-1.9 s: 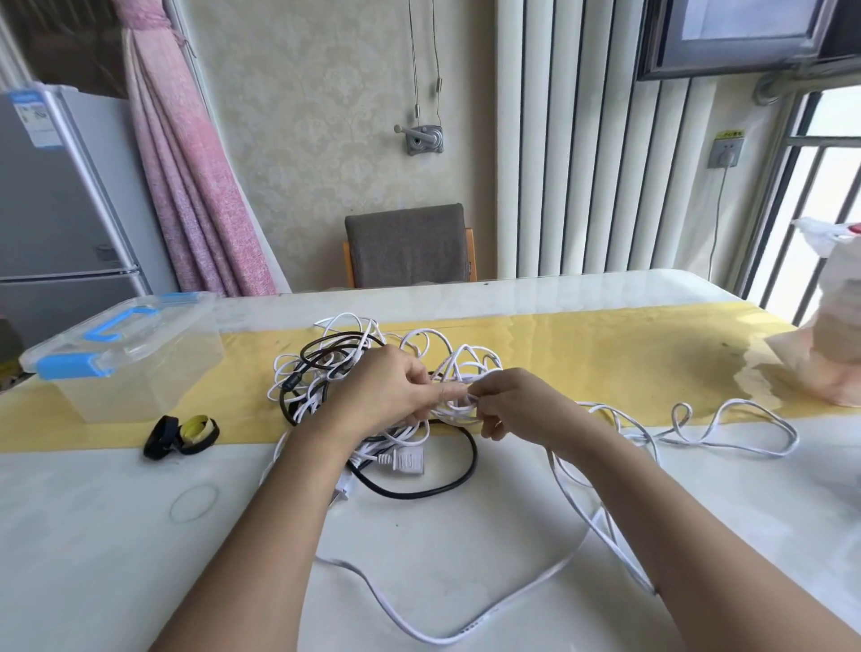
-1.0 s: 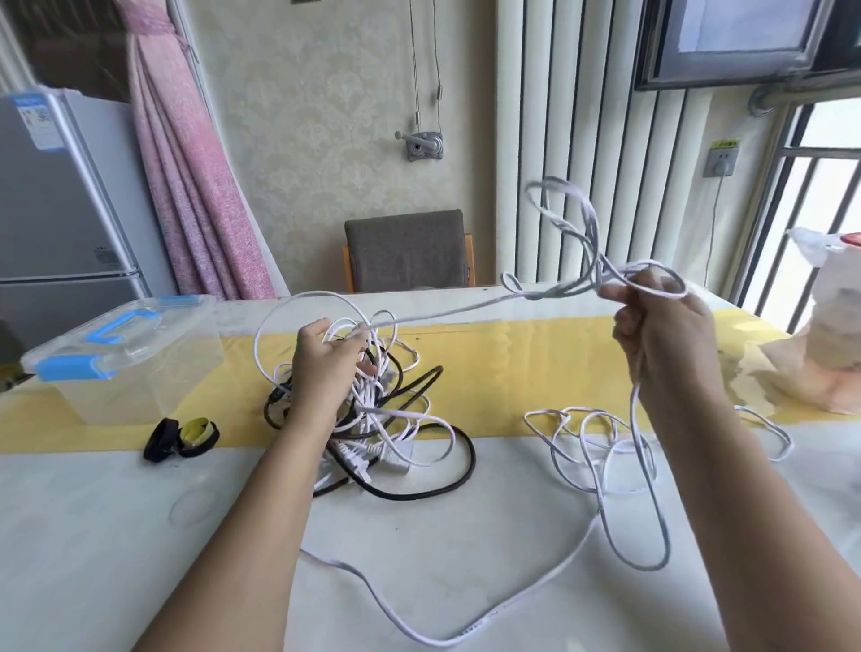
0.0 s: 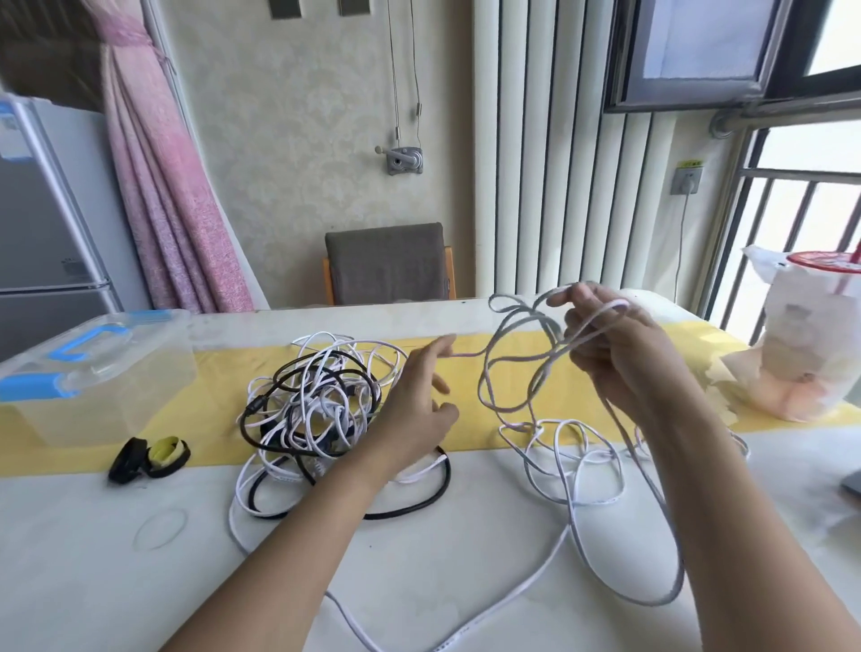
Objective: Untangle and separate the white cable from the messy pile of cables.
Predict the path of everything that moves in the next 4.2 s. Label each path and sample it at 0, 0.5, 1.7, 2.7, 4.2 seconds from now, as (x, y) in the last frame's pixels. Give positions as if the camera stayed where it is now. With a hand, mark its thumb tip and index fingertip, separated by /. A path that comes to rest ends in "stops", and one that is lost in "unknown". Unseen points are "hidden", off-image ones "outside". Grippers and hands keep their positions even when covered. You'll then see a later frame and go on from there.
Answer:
long white extension cable: (558, 363) (522, 364) (549, 413) (543, 426) (525, 426)
left hand: (457, 401)/(471, 343) (381, 322)/(382, 347) (499, 422)/(491, 417) (363, 317)/(386, 321) (426, 359)/(443, 365)
right hand: (565, 295)/(547, 315) (547, 316)/(532, 334) (570, 288)/(577, 315) (433, 424)/(456, 377) (487, 347)/(501, 387)

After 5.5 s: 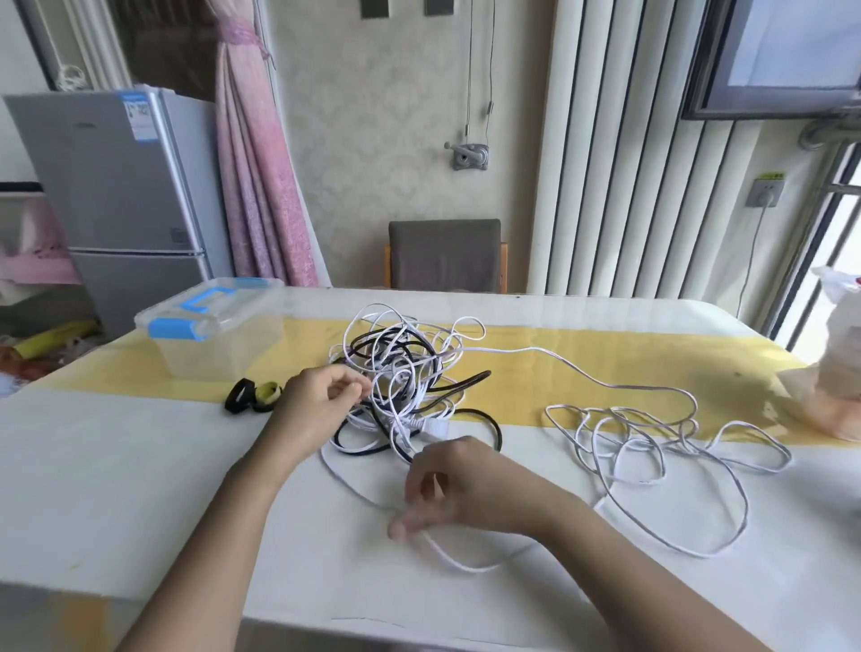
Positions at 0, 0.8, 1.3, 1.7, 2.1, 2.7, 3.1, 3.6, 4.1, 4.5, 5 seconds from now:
long white extension cable: (632, 444) (637, 436) (682, 448) (640, 444) (630, 429) (663, 434) (637, 431) (654, 430) (614, 426) (648, 434) (626, 425)
tangled bunch of black and white cables: (397, 376) (400, 382) (418, 368) (416, 363) (367, 295) (399, 348) (396, 352) (412, 350) (386, 326) (387, 357) (369, 362)
left hand: (350, 386)/(372, 388) (358, 412)/(379, 388) (473, 433)/(456, 355) (440, 352)/(422, 335) (328, 251)/(334, 257) (381, 333)/(379, 341) (349, 344)/(343, 361) (427, 397)/(437, 332) (317, 269)/(324, 283) (328, 379)/(305, 408) (469, 415)/(435, 368)
right hand: (392, 529)/(416, 510) (617, 325)/(614, 340) (606, 454)/(575, 436) (492, 431)/(486, 439) (653, 332)/(639, 336) (544, 391)/(524, 367) (478, 392)/(472, 392) (511, 350)/(500, 358) (624, 345)/(606, 345) (525, 395)/(512, 381) (486, 364)/(475, 376)

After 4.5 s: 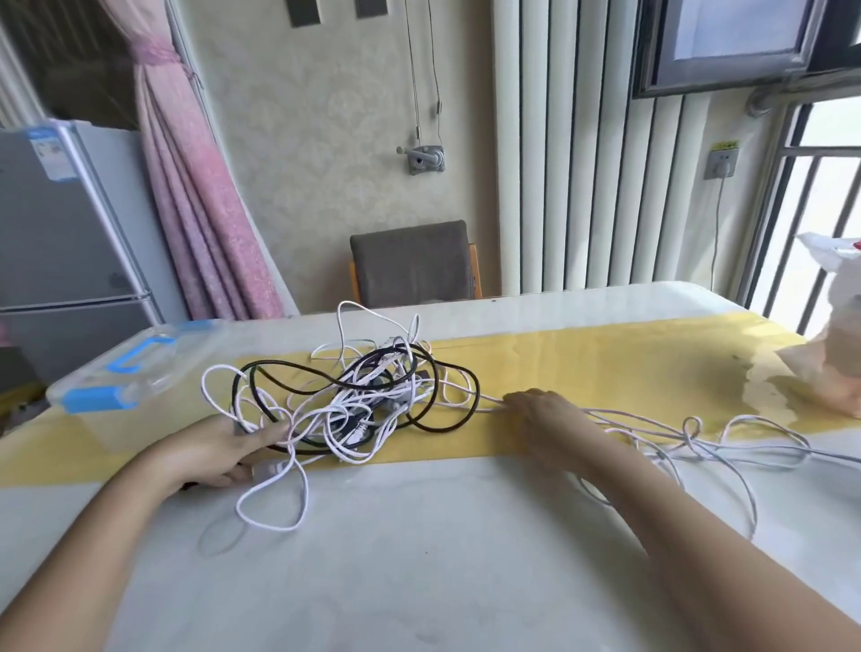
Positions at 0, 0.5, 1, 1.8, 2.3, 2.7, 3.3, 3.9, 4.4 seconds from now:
long white extension cable: (659, 444) (639, 447) (611, 441) (609, 453) (666, 439) (663, 438) (664, 431) (622, 431) (619, 439)
tangled bunch of black and white cables: (352, 401) (327, 416) (363, 333) (368, 415) (323, 418) (295, 422) (293, 416) (280, 424) (288, 431)
left hand: (288, 434)/(265, 472) (458, 451)/(413, 400) (288, 290)/(297, 280) (349, 398)/(316, 350) (452, 434)/(436, 429) (399, 381)/(384, 397) (389, 461)/(359, 462) (402, 415)/(400, 400) (461, 396)/(442, 341)
right hand: (517, 416)/(501, 401) (469, 393)/(458, 407) (609, 317)/(588, 319) (579, 340)/(564, 362) (514, 418)/(508, 405) (580, 388)/(573, 383) (531, 381)/(528, 342) (491, 359)/(492, 359) (605, 252)/(606, 292)

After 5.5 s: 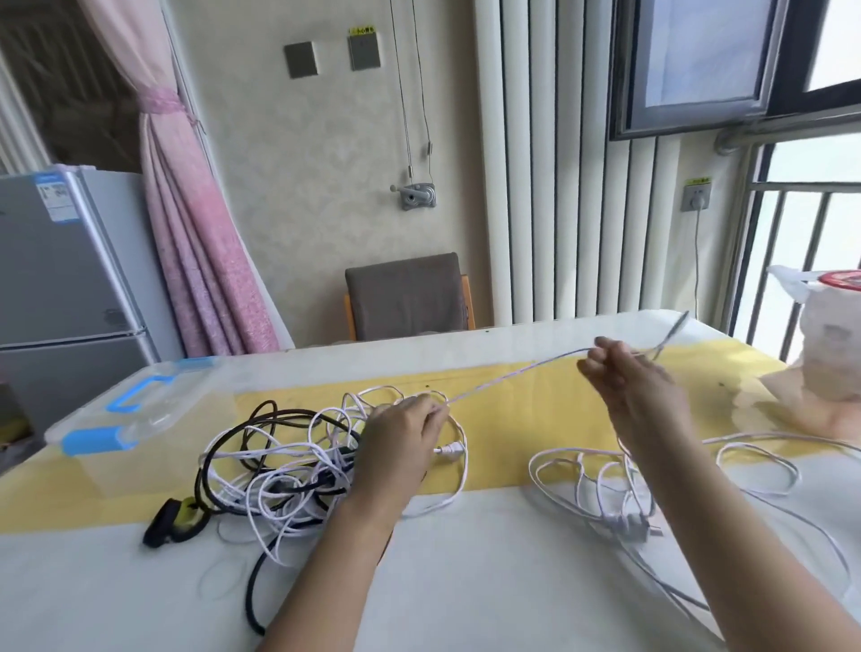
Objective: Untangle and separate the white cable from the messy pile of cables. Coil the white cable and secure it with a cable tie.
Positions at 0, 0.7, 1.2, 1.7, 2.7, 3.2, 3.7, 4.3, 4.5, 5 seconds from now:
long white extension cable: (619, 477) (651, 470) (624, 478) (640, 468) (650, 470) (665, 463) (671, 461) (675, 459) (676, 461) (665, 462)
tangled bunch of black and white cables: (296, 470) (304, 481) (295, 474) (313, 472) (312, 481) (312, 481) (312, 481) (308, 473) (308, 468) (301, 469)
left hand: (446, 412)/(438, 427) (451, 419)/(447, 424) (394, 407)/(405, 397) (452, 427)/(462, 419) (447, 504)/(440, 488) (445, 547)/(450, 448) (446, 487)/(450, 466) (432, 432)/(429, 433) (412, 413)/(409, 407) (481, 390)/(507, 436)
right hand: (615, 348)/(599, 349) (486, 417)/(495, 442) (629, 396)/(628, 348) (465, 423)/(477, 440) (470, 486)/(450, 460) (504, 433)/(505, 438) (501, 441)/(503, 453) (561, 366)/(551, 381) (536, 381)/(525, 395) (486, 436)/(502, 428)

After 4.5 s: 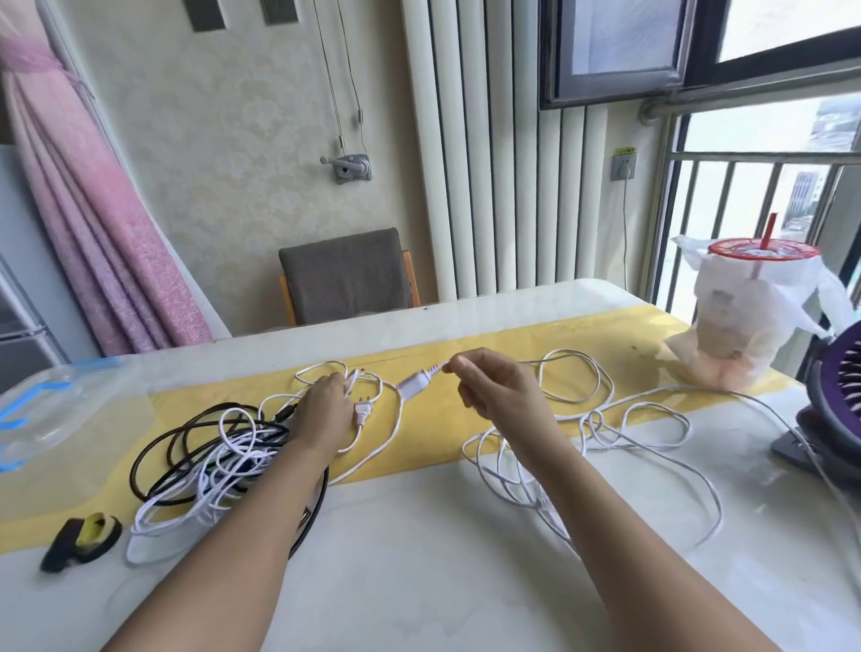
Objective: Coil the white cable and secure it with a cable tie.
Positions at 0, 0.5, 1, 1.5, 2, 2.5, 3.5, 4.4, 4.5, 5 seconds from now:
long white extension cable: (579, 428) (568, 430) (552, 433) (535, 439) (516, 438) (525, 441) (529, 441) (517, 444) (515, 445) (473, 473)
tangled bunch of black and white cables: (235, 464) (200, 480) stops
left hand: (344, 397)/(342, 392) (397, 374)/(427, 417) (387, 464)/(435, 455) (347, 398)/(360, 401) (316, 401)/(336, 380) (315, 410)/(352, 377) (334, 424)/(350, 437) (298, 409)/(332, 402) (303, 410)/(335, 407) (361, 411)/(329, 490)
right hand: (453, 361)/(443, 375) (405, 419)/(419, 410) (425, 382)/(418, 380) (412, 396)/(396, 383) (354, 490)/(382, 490) (361, 490)/(364, 494) (414, 418)/(404, 417) (343, 500)/(332, 498) (333, 495)/(326, 489) (390, 410)/(386, 413)

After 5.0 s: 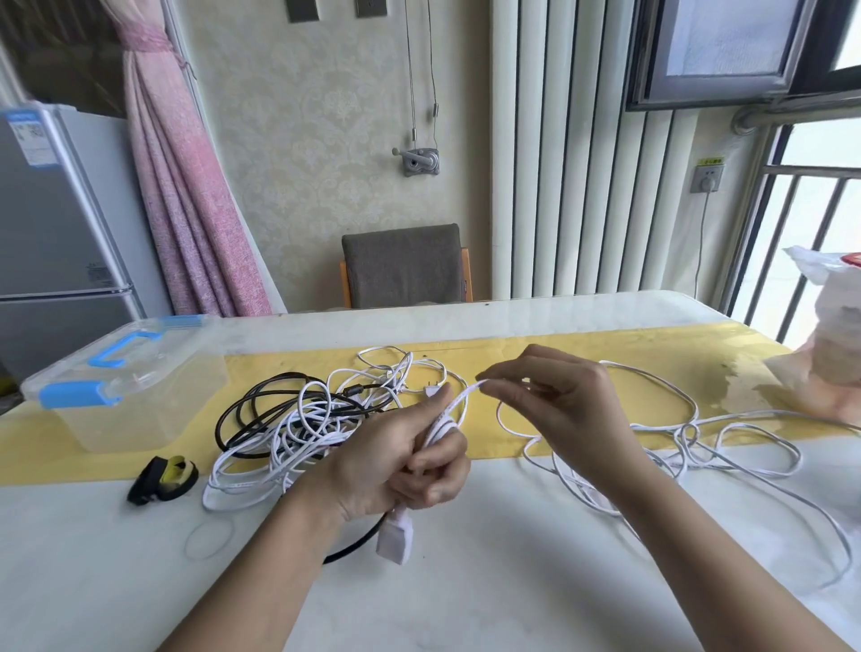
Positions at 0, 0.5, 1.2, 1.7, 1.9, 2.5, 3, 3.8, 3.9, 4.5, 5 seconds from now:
long white extension cable: (579, 464) (605, 449) (606, 454) (610, 451) (631, 455) (475, 387) (406, 455) (438, 424) (433, 422) (401, 408) (393, 435)
left hand: (461, 384)/(424, 459) (454, 381)/(407, 427) (408, 363)/(438, 351) (419, 386)/(425, 417) (440, 397)/(429, 465) (397, 356)/(393, 382) (380, 351)/(406, 377) (442, 395)/(434, 466) (441, 397)/(423, 468) (398, 359)/(374, 393) (375, 336)/(399, 380)
right hand: (486, 388)/(480, 391) (465, 393)/(457, 417) (441, 436)/(426, 432) (423, 455)/(429, 458) (471, 393)/(478, 391) (490, 391)/(496, 404) (421, 476)/(432, 475) (478, 393)/(480, 393) (505, 368)/(501, 366) (454, 424)/(444, 427) (419, 474)/(441, 490)

